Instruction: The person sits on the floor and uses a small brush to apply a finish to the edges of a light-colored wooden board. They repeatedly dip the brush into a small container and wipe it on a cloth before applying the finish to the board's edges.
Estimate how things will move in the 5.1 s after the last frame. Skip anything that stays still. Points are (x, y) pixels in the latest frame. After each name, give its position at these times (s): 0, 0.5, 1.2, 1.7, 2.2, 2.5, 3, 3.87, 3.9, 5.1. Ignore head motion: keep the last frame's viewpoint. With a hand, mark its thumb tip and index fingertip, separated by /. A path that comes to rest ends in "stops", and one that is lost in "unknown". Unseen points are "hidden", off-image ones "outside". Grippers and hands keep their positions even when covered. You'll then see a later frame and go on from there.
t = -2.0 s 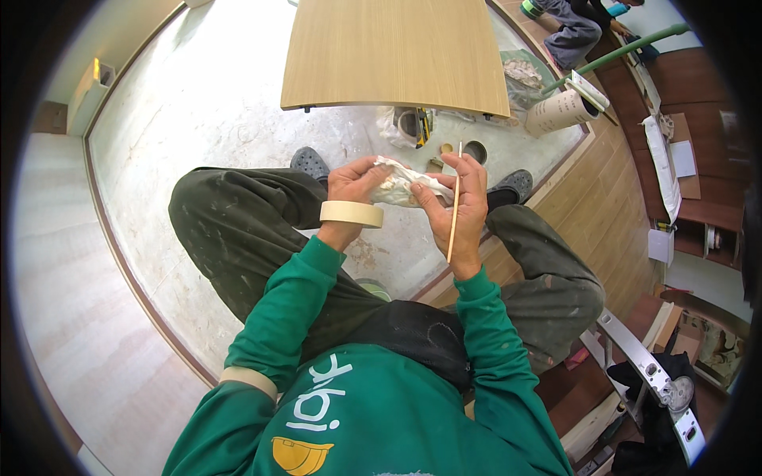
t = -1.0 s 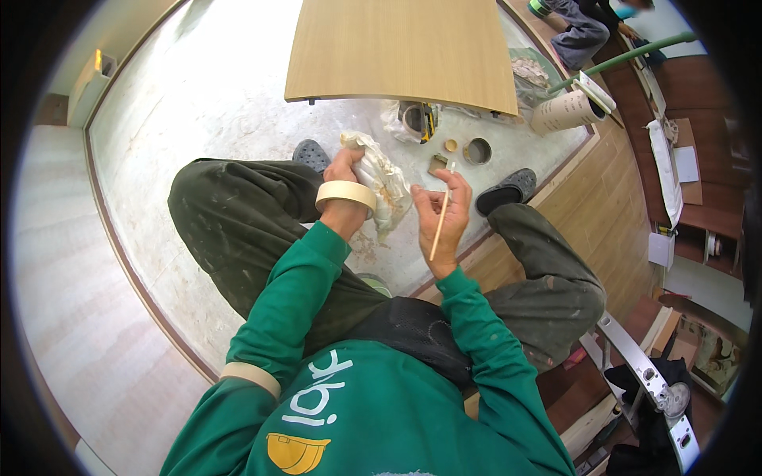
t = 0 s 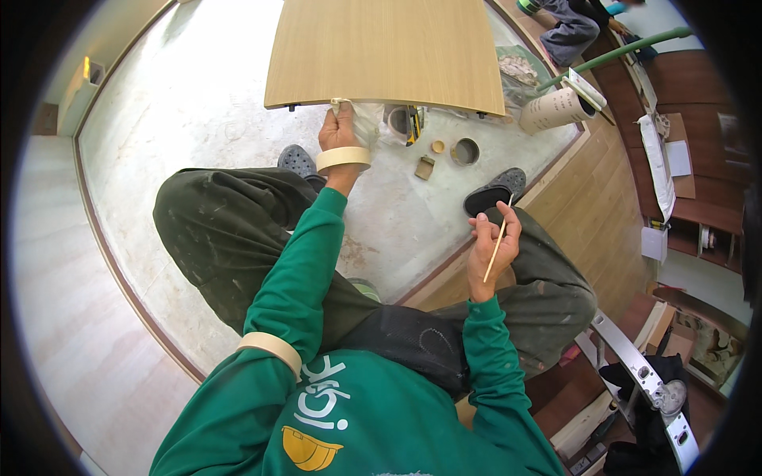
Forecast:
thin wooden-handled paintbrush: (499, 239) (499, 237) (503, 245) (504, 180) (458, 145) (447, 139) (434, 141) (434, 142) (434, 142) (440, 138)
stained white cloth: (357, 126) (334, 125) (394, 125) (454, 290) (409, 245) (390, 234) (383, 244) (383, 246) (383, 246) (381, 236)
left hand: (344, 101)/(357, 110) (317, 102)/(332, 109) (381, 104)/(391, 112) (442, 278)/(449, 261) (443, 325)/(446, 305) (447, 307)/(443, 278) (441, 322)/(445, 292) (449, 318)/(441, 291) (448, 318)/(440, 290) (444, 309)/(441, 272)
right hand: (482, 213)/(499, 203) (481, 216)/(495, 204) (490, 220)/(502, 209) (472, 154)/(465, 138) (418, 128)/(412, 116) (414, 128)/(406, 113) (405, 134)/(395, 117) (405, 134)/(394, 119) (405, 133)/(395, 119) (406, 128)/(397, 115)

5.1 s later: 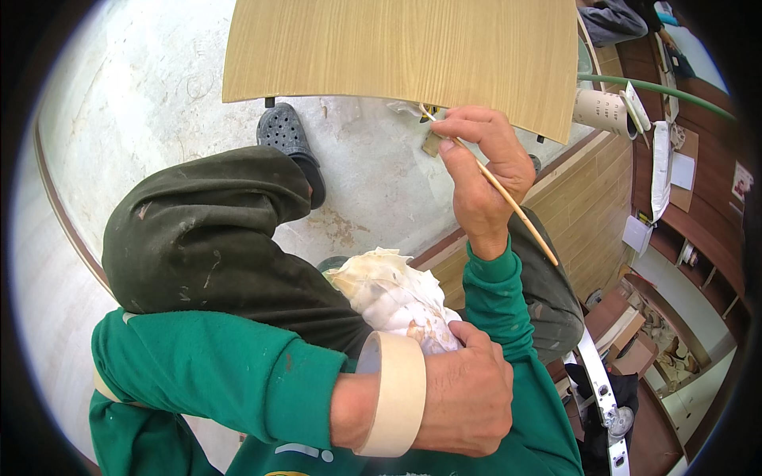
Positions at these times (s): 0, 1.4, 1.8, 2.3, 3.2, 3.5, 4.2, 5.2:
thin wooden-handled paintbrush: (495, 182) (498, 181) (505, 182) (502, 181) (505, 181) (505, 180) (511, 183) (515, 188)
stained white cloth: (399, 302) (397, 301) (397, 301) (397, 303) (397, 301) (396, 301) (394, 301) (382, 294)
left hand: (462, 402)/(467, 372) (462, 400)/(463, 373) (461, 400)/(464, 373) (461, 401)/(464, 373) (463, 397)/(464, 371) (462, 395)/(462, 371) (460, 399)/(459, 374) (456, 381)/(454, 363)
right hand: (448, 147)/(441, 129) (453, 144)/(444, 128) (458, 144)/(452, 128) (456, 142)/(447, 128) (459, 141)/(452, 125) (458, 141)/(452, 126) (462, 144)/(455, 130) (468, 149)/(461, 136)

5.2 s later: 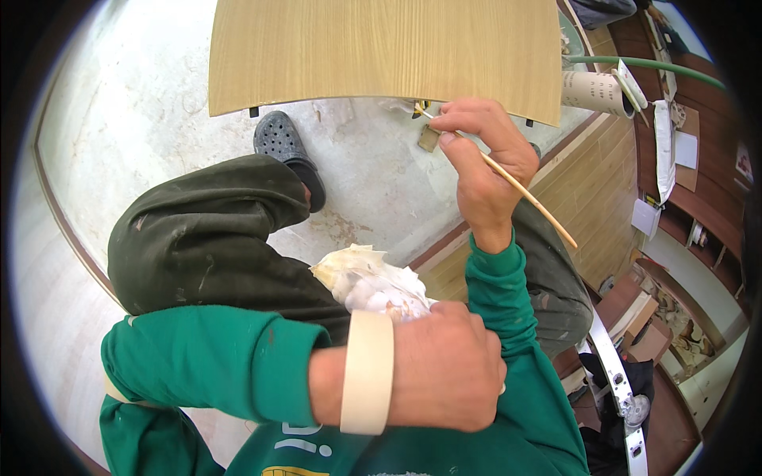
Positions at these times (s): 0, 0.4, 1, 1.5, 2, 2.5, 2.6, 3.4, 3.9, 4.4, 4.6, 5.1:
thin wooden-handled paintbrush: (502, 173) (574, 249) (562, 341) (548, 324) (543, 308) (559, 325) (566, 326) (551, 310) (549, 324) (505, 182) (469, 162) (452, 155)
stained white cloth: (376, 289) (425, 287) (428, 306) (431, 296) (438, 296) (415, 303) (413, 289) (432, 304) (428, 320) (371, 293) (365, 282) (362, 276)
left hand: (456, 374)/(453, 356) (464, 197)/(454, 240) (462, 228)/(492, 279) (477, 217)/(490, 256) (470, 284)/(465, 280) (462, 271)/(448, 286) (460, 252)/(450, 269) (471, 284)/(462, 281) (468, 293)/(463, 294) (471, 362)/(470, 338) (462, 361)/(483, 317) (460, 353)/(480, 313)
right hand: (451, 137)/(442, 125) (552, 219)/(547, 199) (564, 341)/(542, 310) (535, 313)/(524, 288) (538, 294)/(514, 284) (553, 321)/(542, 304) (561, 324)/(551, 305) (530, 301)/(527, 286) (541, 319)/(524, 295) (491, 165)/(481, 158) (455, 150)/(450, 145) (441, 142)/(435, 137)

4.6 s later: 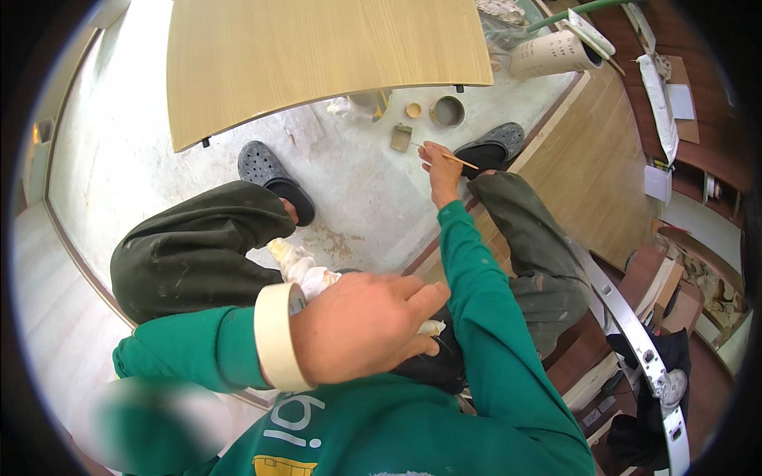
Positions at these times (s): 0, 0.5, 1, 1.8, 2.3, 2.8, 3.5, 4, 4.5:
thin wooden-handled paintbrush: (445, 155) (431, 152) (426, 151) (452, 160) (432, 142) (423, 140) (411, 141) stops
stained white cloth: (310, 274) (308, 269) (307, 269) (325, 271) (319, 269) (314, 278) stops
left hand: (426, 350)/(440, 299) (424, 343)/(436, 295) (424, 341)/(436, 292) (428, 342)/(435, 306) (415, 351)/(429, 312) (415, 359)/(431, 315) (414, 351)/(431, 307) stops
right hand: (427, 145)/(424, 142) (417, 141)/(412, 138) (415, 143)/(410, 139) (449, 148)/(426, 145) (391, 128)/(374, 116) (379, 127)/(366, 114) (367, 126)/(353, 116) stops

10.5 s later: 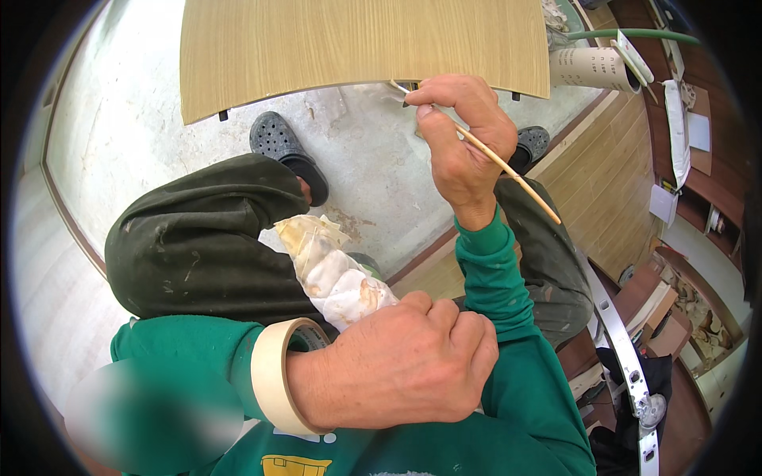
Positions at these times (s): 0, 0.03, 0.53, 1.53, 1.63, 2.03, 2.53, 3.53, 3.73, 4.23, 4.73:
thin wooden-handled paintbrush: (482, 148) (482, 147) (554, 228) (509, 380) (497, 377) (471, 371) (490, 281) (510, 262) (516, 264) (446, 185) (383, 179)
stained white cloth: (332, 275) (332, 274) (337, 283) (433, 312) (432, 330) (376, 376) (385, 230) (321, 125) (282, 134) (376, 257) (399, 314)
left hand: (442, 363)/(465, 326) (441, 363)/(465, 325) (459, 375)/(448, 334) (377, 276)/(435, 240) (358, 304)/(418, 276) (345, 360)/(373, 349) (391, 221)/(393, 206) (314, 81)/(318, 79) (265, 102)/(269, 93) (475, 395)/(469, 368) (460, 451)/(450, 432)
right hand: (425, 110)/(420, 105) (425, 109)/(420, 105) (514, 187)/(505, 174) (496, 360)/(510, 331) (470, 358)/(492, 325) (418, 357)/(440, 355) (462, 247)/(490, 227) (493, 229)/(502, 212) (506, 228)/(503, 210) (382, 147)/(378, 130) (347, 139)/(333, 118)

